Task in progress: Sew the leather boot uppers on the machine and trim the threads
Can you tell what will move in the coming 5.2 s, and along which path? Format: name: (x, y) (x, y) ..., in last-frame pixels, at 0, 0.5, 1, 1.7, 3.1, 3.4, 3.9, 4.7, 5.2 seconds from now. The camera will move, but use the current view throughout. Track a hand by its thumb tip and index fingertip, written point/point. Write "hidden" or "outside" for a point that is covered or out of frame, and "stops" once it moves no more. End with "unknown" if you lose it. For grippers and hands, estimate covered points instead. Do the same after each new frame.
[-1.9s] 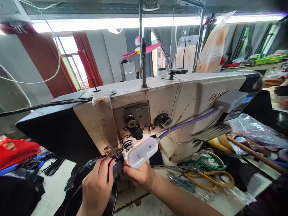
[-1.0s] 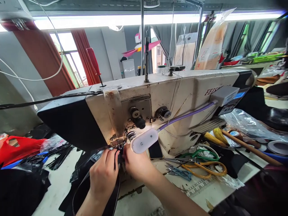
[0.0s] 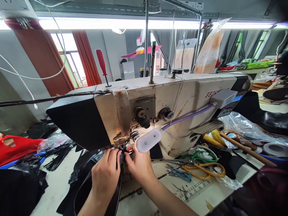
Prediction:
black leather boot upper: (98, 186) (99, 185) (99, 187) (101, 184) (95, 178) (96, 175) (99, 172) (99, 174) (90, 203)
left hand: (119, 152)/(120, 151) (119, 151)/(119, 151) (119, 151)/(119, 152) (119, 151)/(119, 150) (118, 165)/(125, 156) (120, 165)/(126, 157) (118, 161)/(124, 154) (118, 154)/(121, 154) (88, 160)/(85, 163)
right hand: (128, 153)/(126, 151) (128, 153)/(123, 154) (129, 153)/(123, 153) (128, 156)/(125, 153) (131, 157)/(126, 155) (133, 156)/(128, 155) (133, 154)/(127, 154) (143, 157)/(136, 156) unknown

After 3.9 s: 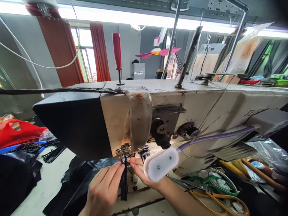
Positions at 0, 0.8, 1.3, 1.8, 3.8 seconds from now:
black leather boot upper: (92, 183) (92, 185) outside outside hidden
black leather boot upper: hidden hidden hidden (39, 202) (84, 168)
left hand: (117, 174)/(124, 166) (117, 165)/(121, 164) (83, 166)/(79, 168) outside unknown
right hand: (134, 166)/(128, 164) (147, 176)/(139, 173) unknown

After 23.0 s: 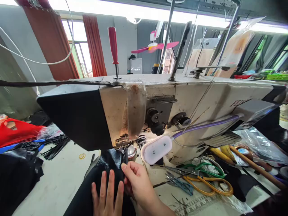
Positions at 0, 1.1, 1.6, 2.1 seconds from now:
black leather boot upper: (101, 183) (89, 181) (89, 177) (84, 177)
left hand: (118, 193)/(122, 183) (114, 172)/(123, 166) (115, 170)/(124, 164) (117, 163)/(123, 156)
right hand: (123, 162)/(127, 176) (132, 156)/(132, 164) (133, 157)/(125, 154) (132, 156)/(126, 151)

